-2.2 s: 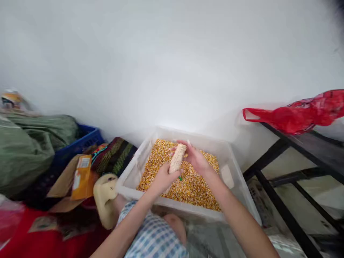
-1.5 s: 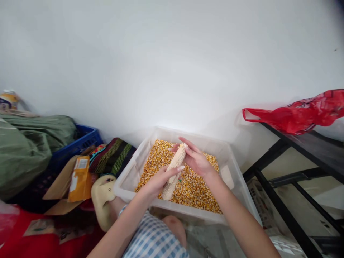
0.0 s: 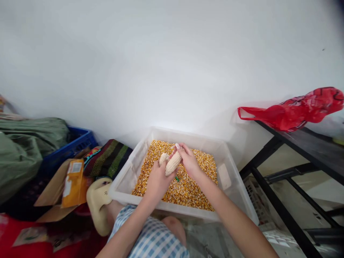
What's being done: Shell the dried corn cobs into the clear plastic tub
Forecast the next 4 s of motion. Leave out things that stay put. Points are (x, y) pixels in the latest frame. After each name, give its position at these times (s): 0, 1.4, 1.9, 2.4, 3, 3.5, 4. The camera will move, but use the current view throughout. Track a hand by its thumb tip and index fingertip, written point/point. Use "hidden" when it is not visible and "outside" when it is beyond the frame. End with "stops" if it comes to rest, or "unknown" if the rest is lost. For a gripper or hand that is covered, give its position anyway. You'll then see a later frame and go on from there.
pale shelled corn cob: (173, 163) (173, 161) (162, 165) (171, 163) (166, 162) (167, 166) (168, 164)
pale shelled corn cob: (163, 159) (163, 160) (137, 160) (138, 167) (155, 154) (161, 154) (159, 161)
left hand: (176, 170)/(171, 158) (174, 170)/(170, 162) (142, 158)/(151, 159) (138, 163)/(151, 160) (158, 155)/(165, 154) (161, 157)/(172, 158) (160, 158)/(169, 159)
right hand: (180, 146)/(175, 148) (186, 143)/(177, 143) (166, 162)/(159, 174) (161, 171)/(164, 165) (156, 174)/(159, 160) stops

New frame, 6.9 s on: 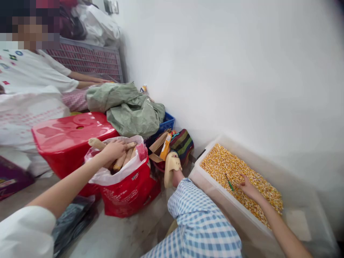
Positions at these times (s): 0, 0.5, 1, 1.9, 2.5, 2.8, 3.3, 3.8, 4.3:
short shelled corn cob: hidden hidden (124, 141) (242, 157) (247, 158) (249, 161) (247, 163) (254, 164) (253, 165)
left hand: (125, 153)/(124, 152) (129, 155)/(132, 149) (127, 138)/(121, 131) (234, 150)/(233, 146) (242, 155)/(238, 149) (248, 160)/(245, 151) (245, 162)/(242, 159) (250, 158)/(244, 160) (254, 171)/(251, 169)
right hand: (238, 183)/(237, 178) (235, 184)/(233, 182) (235, 183)/(233, 181) (254, 165)/(246, 160) (261, 163)/(252, 170) (262, 163)/(252, 169) (260, 162)/(253, 168) (270, 168)/(263, 171) (273, 162)/(259, 162)

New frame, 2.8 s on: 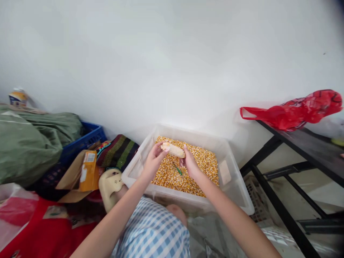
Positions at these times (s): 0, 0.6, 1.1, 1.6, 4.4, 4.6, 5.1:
long cob with yellowish tip: hidden hidden hidden hidden outside (46, 197) (153, 173)
left hand: (168, 151)/(167, 142) (168, 154)/(168, 151) (170, 148)/(169, 151) (177, 159)/(178, 157) outside (63, 176)/(68, 173) (161, 170)/(162, 157)
right hand: (186, 146)/(182, 155) (183, 146)/(181, 153) (189, 149)/(187, 154) (191, 141)/(184, 146) (172, 162)/(173, 155) (152, 170)/(150, 161) (173, 156)/(168, 158)

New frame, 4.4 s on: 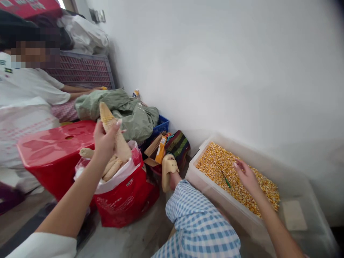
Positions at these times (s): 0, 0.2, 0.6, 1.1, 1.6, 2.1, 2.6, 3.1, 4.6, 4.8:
long cob with yellowish tip: (114, 132) (175, 153) (229, 168) (231, 172) (233, 159) (236, 156) (235, 158) (234, 159) (232, 161) (231, 161)
left hand: (123, 127)/(117, 125) (185, 145)/(183, 144) (238, 168)/(237, 159) (239, 174)/(235, 155) (233, 146)/(239, 155) (234, 143)/(242, 143) (231, 147)/(238, 145) (232, 148)/(237, 147) (227, 148)/(222, 154) (226, 149)/(221, 154)
right hand: (235, 167)/(233, 161) (230, 165)/(225, 158) (249, 162)/(240, 162) (244, 158)/(240, 161) (250, 161)/(241, 157) (239, 165)/(232, 163) (240, 168)/(233, 166) stops

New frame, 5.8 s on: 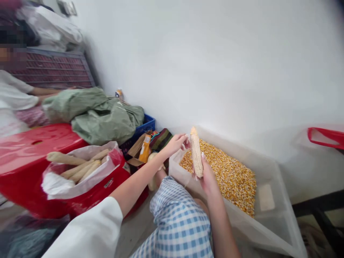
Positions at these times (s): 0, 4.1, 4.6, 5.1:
right hand: (204, 156)/(193, 162) outside unknown

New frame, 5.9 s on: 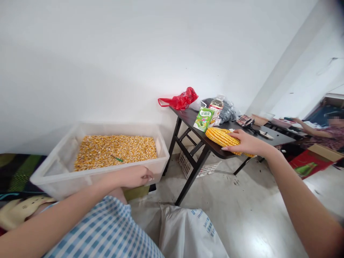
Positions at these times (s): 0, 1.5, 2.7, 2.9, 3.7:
yellow ear of corn: (223, 139) (96, 141) (99, 137) (95, 129) hidden
green-handled screwdriver: (118, 158) (118, 158) (116, 158) (115, 151) (104, 136)
left hand: (150, 180)/(152, 182) (97, 146)/(101, 146) (99, 134)/(104, 138) (96, 125)/(101, 127) unknown
right hand: (228, 148)/(227, 139) (129, 145)/(132, 144) (116, 164)/(118, 163) (114, 154)/(116, 155) (108, 137)/(105, 137)

